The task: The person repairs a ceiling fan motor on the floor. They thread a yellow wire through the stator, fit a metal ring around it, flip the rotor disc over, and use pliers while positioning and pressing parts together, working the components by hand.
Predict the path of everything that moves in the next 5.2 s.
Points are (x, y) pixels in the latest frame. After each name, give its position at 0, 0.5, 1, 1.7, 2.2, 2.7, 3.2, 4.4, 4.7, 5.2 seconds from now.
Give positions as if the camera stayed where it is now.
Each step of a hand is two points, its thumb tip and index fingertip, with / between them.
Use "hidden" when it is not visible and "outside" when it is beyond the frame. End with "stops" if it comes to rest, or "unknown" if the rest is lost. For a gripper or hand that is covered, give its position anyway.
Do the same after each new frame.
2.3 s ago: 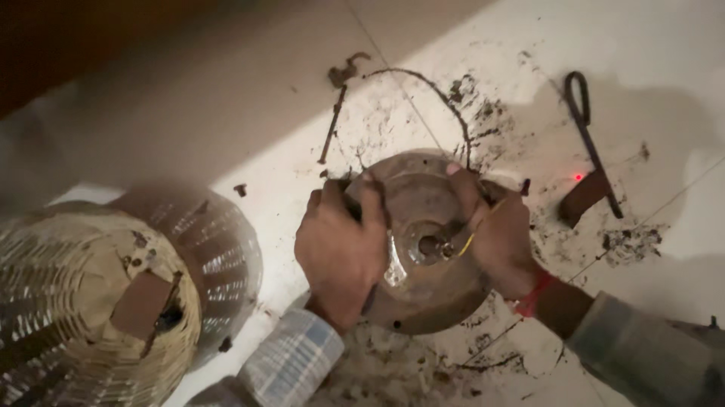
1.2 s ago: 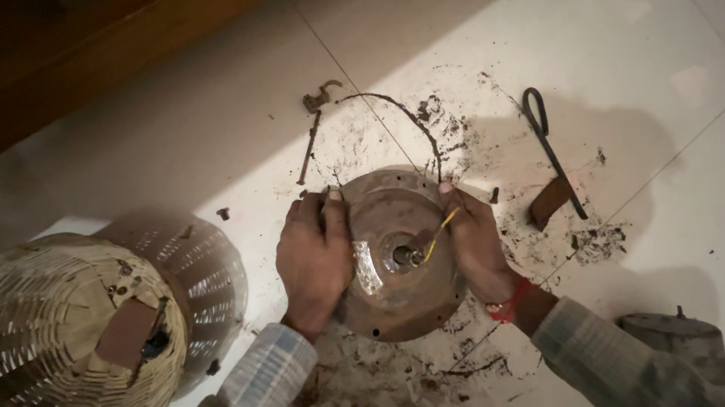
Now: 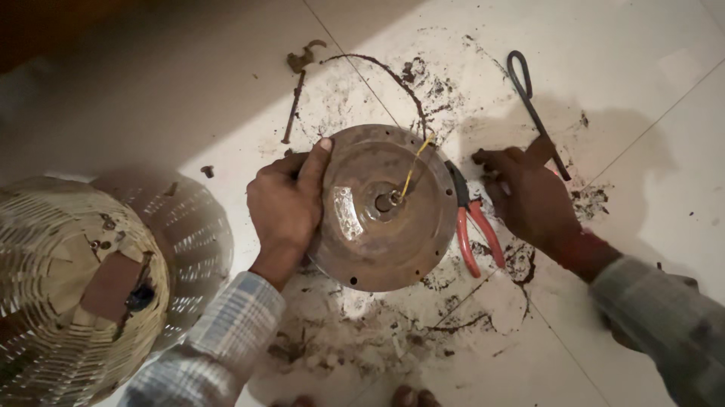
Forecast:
round metal fan motor housing with yellow wire: (379, 208) (385, 212) (390, 206) (390, 204) (392, 201) (391, 202) (389, 196) (392, 191) stops
small dark bolt: (479, 159) (511, 153) hidden hidden hidden hidden hidden hidden hidden hidden
left hand: (325, 143)/(315, 158) (325, 147)/(316, 162) (334, 142)/(322, 155) (337, 138)/(328, 156) (336, 137)/(324, 154) (336, 137)/(325, 155) (330, 241)/(328, 214) (340, 247)/(338, 217) (340, 248)/(316, 209) (335, 235)/(323, 210)
right hand: (492, 181)/(485, 162) (500, 173)/(511, 164) (399, 308)/(372, 280) (390, 300)/(359, 271) (386, 287)/(374, 270) (375, 287)/(374, 276) (369, 282)/(375, 253) (376, 275)/(368, 243) (381, 268)/(380, 239) (394, 245)/(386, 226)

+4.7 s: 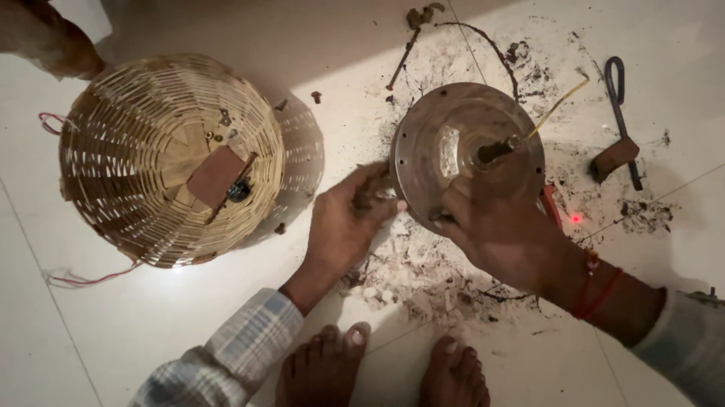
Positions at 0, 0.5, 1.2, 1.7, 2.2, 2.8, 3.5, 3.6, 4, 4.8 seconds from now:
left hand: (400, 207)/(384, 167) (399, 193)/(391, 169) (403, 205)/(389, 185) (402, 206)/(387, 187) (402, 206)/(391, 184) (425, 169)/(390, 168) (497, 144)/(403, 121) (490, 149)/(396, 125) (488, 152)/(432, 151) (398, 134)/(393, 134)
right hand: (439, 231)/(444, 204) (451, 216)/(446, 197) (449, 224)/(441, 205) (451, 230)/(447, 213) (434, 240)/(450, 216) (547, 154)/(533, 146) (518, 139)/(505, 144) (515, 140)/(501, 147) (507, 138)/(502, 145) (515, 130)/(493, 150)

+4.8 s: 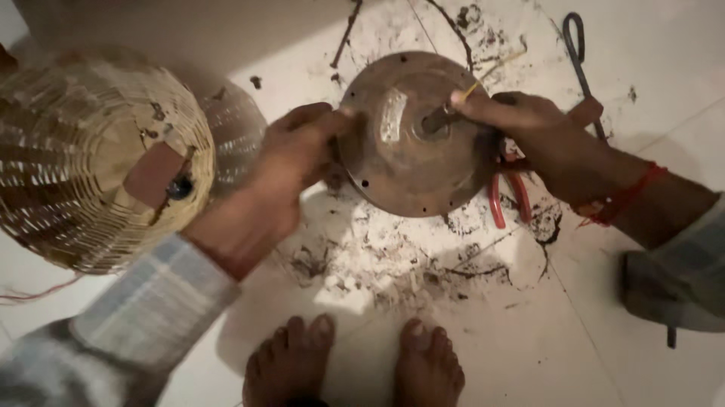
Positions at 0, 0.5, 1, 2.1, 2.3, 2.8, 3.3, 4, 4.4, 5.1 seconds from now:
round metal fan motor housing with yellow wire: (419, 133) (423, 122) (427, 123) (433, 118) (428, 120) (427, 122) (428, 119) stops
left hand: (352, 115)/(352, 117) (307, 198)/(324, 172) (358, 153)/(356, 95) (368, 143)/(366, 86) (372, 136)/(366, 77) (371, 134)/(368, 81) (369, 135)/(365, 80) (368, 126)/(369, 78) stops
right hand: (468, 98)/(457, 123) (483, 110)/(498, 114) (445, 154)/(436, 144) (469, 153)/(469, 127) (463, 156)/(469, 133) (432, 156)/(430, 143) (422, 159)/(417, 143) (421, 159)/(412, 141) (423, 158)/(416, 146) (424, 153)/(430, 137)

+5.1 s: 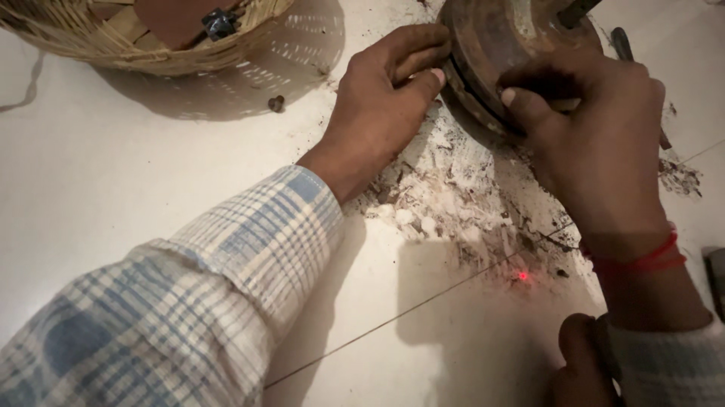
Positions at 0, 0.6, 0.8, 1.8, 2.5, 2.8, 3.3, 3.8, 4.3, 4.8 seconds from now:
left hand: (436, 76)/(442, 30) (437, 80)/(441, 24) (448, 88)/(461, 34) (460, 124)/(476, 58) (451, 125)/(479, 62) (444, 111)/(486, 66) (456, 97)/(478, 78) (459, 94)/(477, 78) (460, 93)/(477, 72) (456, 91)/(475, 70)
right hand: (513, 95)/(520, 78) (506, 93)/(527, 79) (505, 92)/(528, 81) (497, 99)/(515, 80) (503, 101)/(511, 77) (500, 100)/(511, 78) (502, 102)/(519, 78) (498, 98)/(519, 74) (507, 91)/(516, 72) (509, 83)/(518, 62)

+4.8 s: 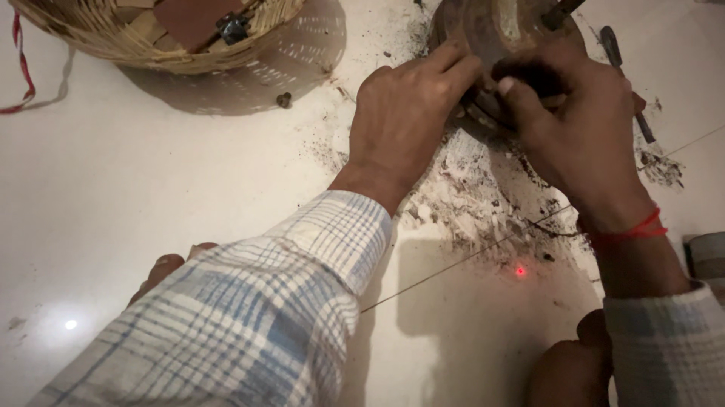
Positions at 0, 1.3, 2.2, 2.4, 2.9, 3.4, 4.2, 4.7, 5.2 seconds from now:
round metal fan motor housing with yellow wire: (509, 54) (510, 52) (510, 53) (510, 52) (509, 53) (508, 52) (495, 68) (477, 78) (485, 90)
left hand: (451, 88)/(468, 67) (454, 90)/(470, 73) (450, 89)/(470, 65) (450, 89)/(467, 68) (448, 85)/(469, 65) (443, 86)/(467, 61) (449, 139)/(454, 84) (421, 138)/(422, 110) (439, 155)/(419, 132)
right hand: (500, 80)/(509, 60) (489, 91)/(506, 76) (498, 90)/(523, 74) (497, 90)/(509, 74) (498, 91)/(509, 71) (495, 89)/(509, 77) (472, 125)/(461, 94) (440, 121)/(441, 73) (483, 171)/(441, 159)

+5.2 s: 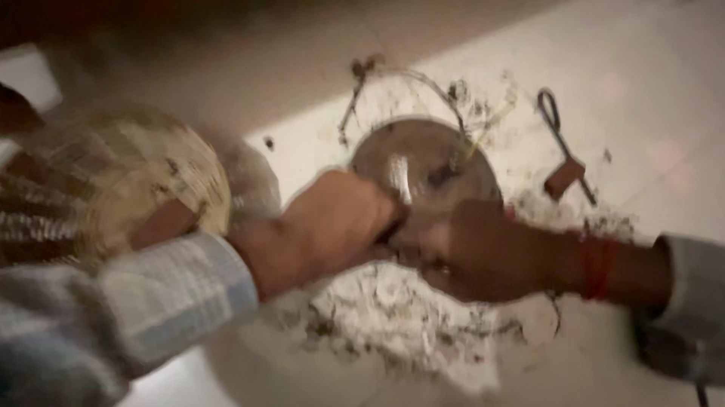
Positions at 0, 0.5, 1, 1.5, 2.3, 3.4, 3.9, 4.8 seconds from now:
round metal fan motor housing with yellow wire: (424, 190) (417, 203) (421, 223) (401, 216) (399, 215) (385, 215) (383, 212) (368, 208)
red-handled pliers: (508, 214) (508, 214) (508, 214) (508, 214) (508, 214) (508, 214) (537, 217) (559, 211)
left hand: (389, 255)/(371, 234) (323, 291)/(356, 261) (378, 285)/(394, 265) (357, 277)/(394, 258) (346, 267)/(393, 269) (340, 273)/(373, 258) (328, 263)/(366, 251) (276, 207)/(283, 208)
right hand: (426, 270)/(394, 254) (461, 301)/(385, 261) (431, 326)/(401, 301) (503, 286)/(491, 272) (462, 152)/(457, 139) (542, 234)/(550, 212) (516, 253)/(532, 213) (480, 240)/(478, 228)

